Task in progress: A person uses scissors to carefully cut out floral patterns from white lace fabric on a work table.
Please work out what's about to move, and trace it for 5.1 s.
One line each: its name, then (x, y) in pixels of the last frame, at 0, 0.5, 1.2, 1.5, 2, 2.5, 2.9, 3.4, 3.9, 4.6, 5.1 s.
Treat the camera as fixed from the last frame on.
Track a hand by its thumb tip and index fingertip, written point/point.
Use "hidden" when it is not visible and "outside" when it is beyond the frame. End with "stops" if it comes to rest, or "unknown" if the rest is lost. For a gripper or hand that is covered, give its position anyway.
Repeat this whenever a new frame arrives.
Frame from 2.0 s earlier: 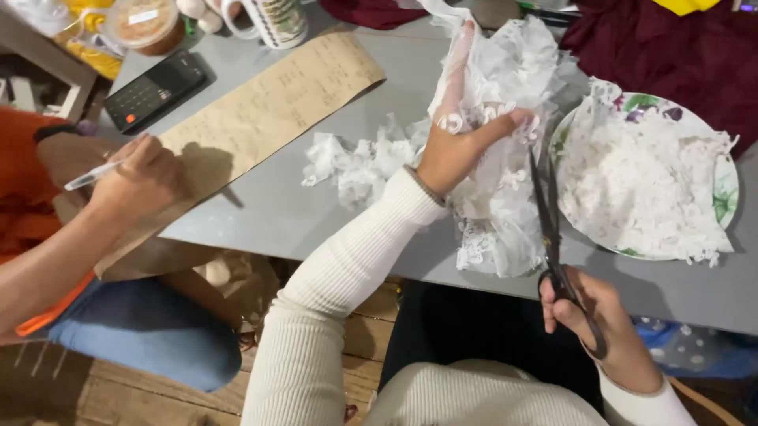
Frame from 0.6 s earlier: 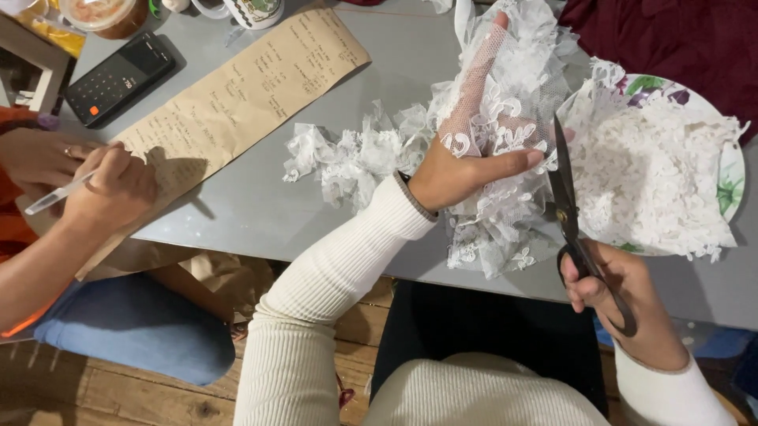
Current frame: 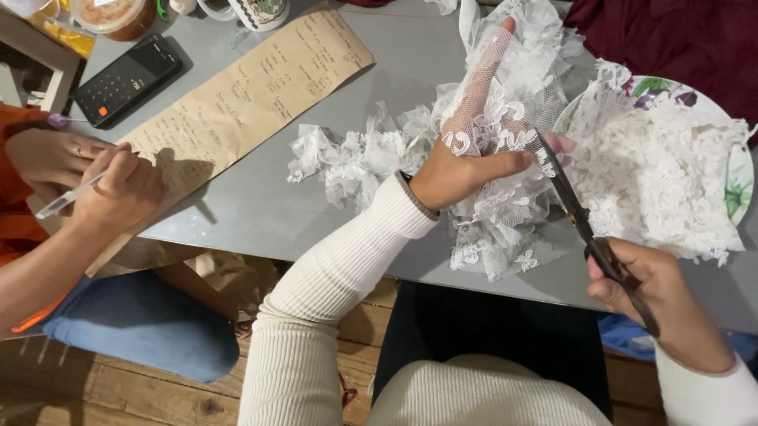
black metal scissors: (580, 220) (586, 225) (573, 207) (573, 206) (578, 213) (568, 211) (570, 213) (572, 214) (570, 208) (559, 203) (544, 197)
left hand: (539, 150)/(502, 31) (529, 148)/(505, 31) (545, 158)/(492, 36) (544, 155)/(496, 33) (543, 161)/(500, 36) (544, 161)/(498, 34) (543, 164)/(504, 41) (543, 163)/(506, 42) (538, 136)/(499, 42) (534, 136)/(508, 153) (525, 135)/(530, 124)
right hand: (585, 288)/(600, 293) (583, 285)/(603, 285) (568, 263)/(581, 280) (567, 262)/(581, 274) (572, 271)/(594, 278) (570, 276)/(571, 279) (574, 274)/(574, 277) (566, 273)/(582, 281) (564, 259)/(567, 279) (548, 251)/(555, 268) (543, 250)/(535, 265)

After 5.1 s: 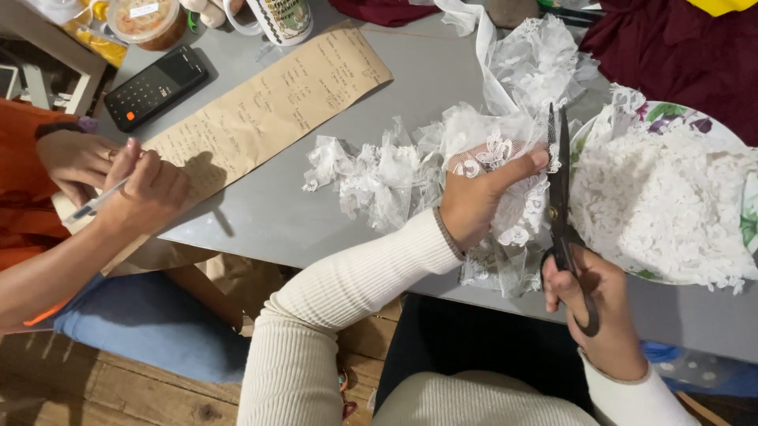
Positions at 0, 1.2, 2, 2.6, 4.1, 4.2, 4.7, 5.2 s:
black metal scissors: (558, 218) (559, 219) (577, 227) (587, 231) (563, 237) (565, 243) (589, 248) (584, 237)
white floral lace fabric: (509, 156) (507, 156) (507, 154) (509, 157) (506, 139) (500, 134) (528, 143) (527, 142)
left hand: (541, 157)/(545, 146) (540, 159)/(541, 152) (540, 162)/(539, 154) (544, 156)/(546, 145) (528, 139)/(503, 164) (524, 130)/(492, 165) (552, 167)/(533, 78) (556, 194)/(538, 77)
right hand: (555, 270)/(546, 285) (556, 268)/(551, 294) (578, 280)/(583, 305) (583, 286)/(598, 307) (559, 297)/(548, 289) (582, 319)/(557, 299) (600, 306)/(578, 303) (603, 310)/(588, 298)

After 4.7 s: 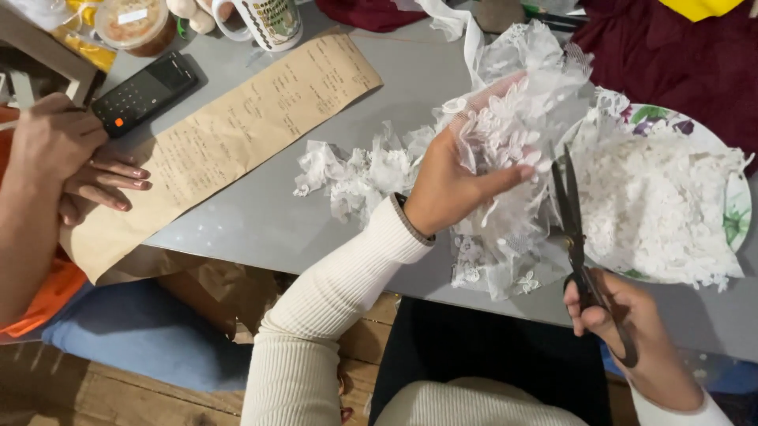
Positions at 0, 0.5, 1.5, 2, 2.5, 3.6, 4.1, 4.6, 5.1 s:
black metal scissors: (576, 247) (571, 236) (595, 241) (596, 239) (600, 247) (599, 254) (599, 257) (581, 257) (574, 253)
white floral lace fabric: (512, 144) (511, 144) (515, 155) (503, 158) (517, 168) stops
left hand: (536, 168)/(515, 80) (542, 194)/(521, 79) (502, 148)/(521, 150) (506, 173)/(512, 87) (526, 209)/(543, 127) (524, 221)/(542, 132) (525, 220)/(540, 132) (525, 216)/(538, 129) (527, 215)/(537, 126)
right hand: (587, 305)/(566, 302) (590, 309)/(576, 296) (609, 311)/(614, 309) (612, 306)/(621, 311) (617, 312)/(637, 316) (614, 325)/(650, 322) (616, 327)/(645, 322) (593, 323)/(618, 329) (580, 313)/(599, 317)

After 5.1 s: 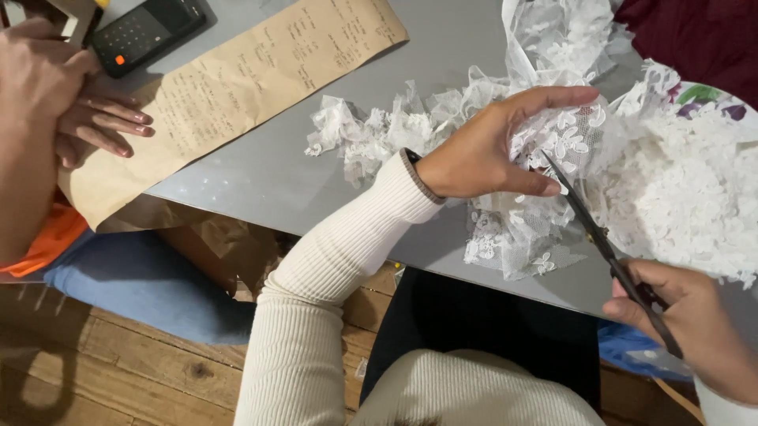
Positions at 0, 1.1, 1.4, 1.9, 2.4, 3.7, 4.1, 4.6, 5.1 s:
black metal scissors: (600, 240) (651, 207) (636, 223) (651, 237) (599, 221) (583, 203) (588, 204) (593, 218) (592, 220)
white floral lace fabric: (557, 142) (566, 138) (535, 151) (522, 108) (517, 116) (522, 135) (524, 136) (530, 126) (529, 125)
left hand: (563, 195)/(591, 97) (540, 158)/(511, 167) (554, 108)/(567, 107) (543, 101)/(535, 39) (556, 113)/(532, 51) (553, 140)/(549, 138) (556, 145)/(531, 93) (566, 145)/(531, 60) (568, 154)/(541, 57)
right hand: (599, 302)/(618, 308) (631, 271)/(643, 280) (622, 286)/(656, 293) (615, 312)/(630, 295) (563, 277)/(627, 304) (530, 245)/(598, 273) (533, 251)/(599, 276) (566, 277)/(586, 277) (578, 283)/(588, 288)

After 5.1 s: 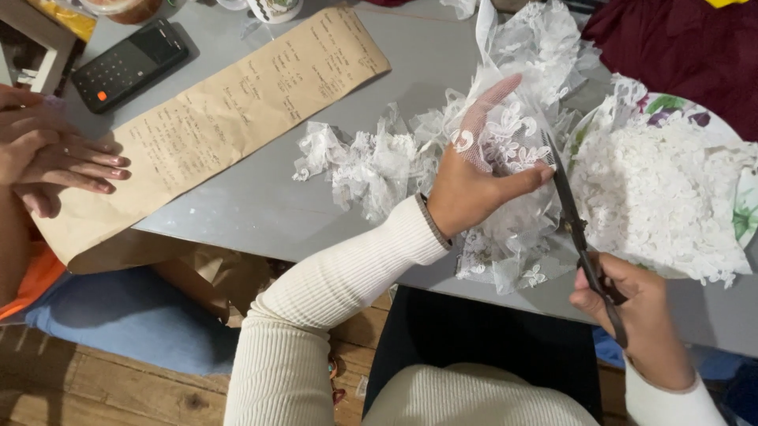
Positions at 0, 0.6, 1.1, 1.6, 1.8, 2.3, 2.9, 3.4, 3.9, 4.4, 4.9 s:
black metal scissors: (577, 230) (600, 237) (593, 232) (588, 243) (587, 244) (600, 249) (608, 252) (606, 254) (611, 259) (600, 257) (573, 250)
white floral lace fabric: (509, 144) (527, 157) (539, 151) (535, 160) (535, 163) (546, 171) (550, 173) (546, 173) (548, 178) (549, 167) (554, 159)
left hand: (548, 170)/(516, 81) (556, 203)/(537, 84) (557, 188)/(552, 92) (552, 185)/(556, 118) (549, 192)/(561, 120) (548, 204)/(573, 132) (549, 211)/(578, 135) (546, 218)/(577, 138) (544, 223)/(579, 143) (547, 198)/(572, 130) (563, 195)/(559, 116)
right hand: (569, 293)/(579, 296) (603, 299)/(610, 308) (594, 282)/(599, 309) (582, 303)/(597, 316) (595, 317)/(594, 316) (621, 319)/(627, 322) (641, 331)/(645, 325) (625, 329)/(640, 320) (631, 331)/(664, 326) (611, 333)/(623, 328) (572, 309)/(559, 313)

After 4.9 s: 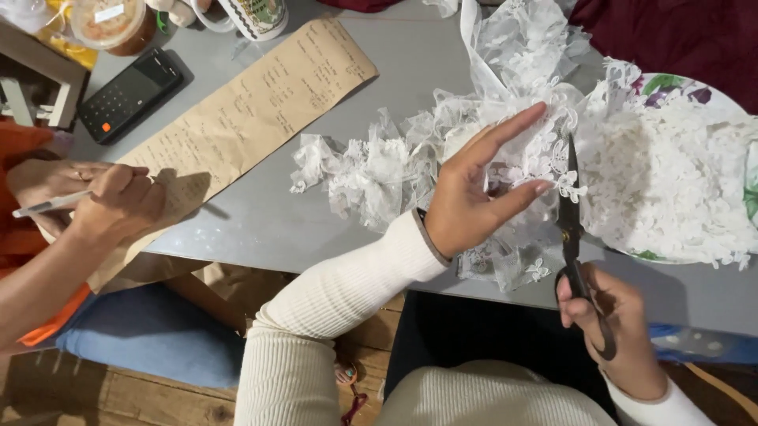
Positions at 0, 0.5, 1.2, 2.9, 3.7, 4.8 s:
black metal scissors: (571, 240) (568, 240) (576, 241) hidden (674, 261) (579, 225)
white floral lace fabric: (535, 151) (530, 153) (534, 151) (525, 165) (487, 146) (494, 149)
left hand: (549, 187)/(536, 109) (546, 189)/(530, 118) (547, 190)/(535, 117) (477, 119)/(552, 136) (521, 145)/(471, 62) (529, 162)/(491, 78)

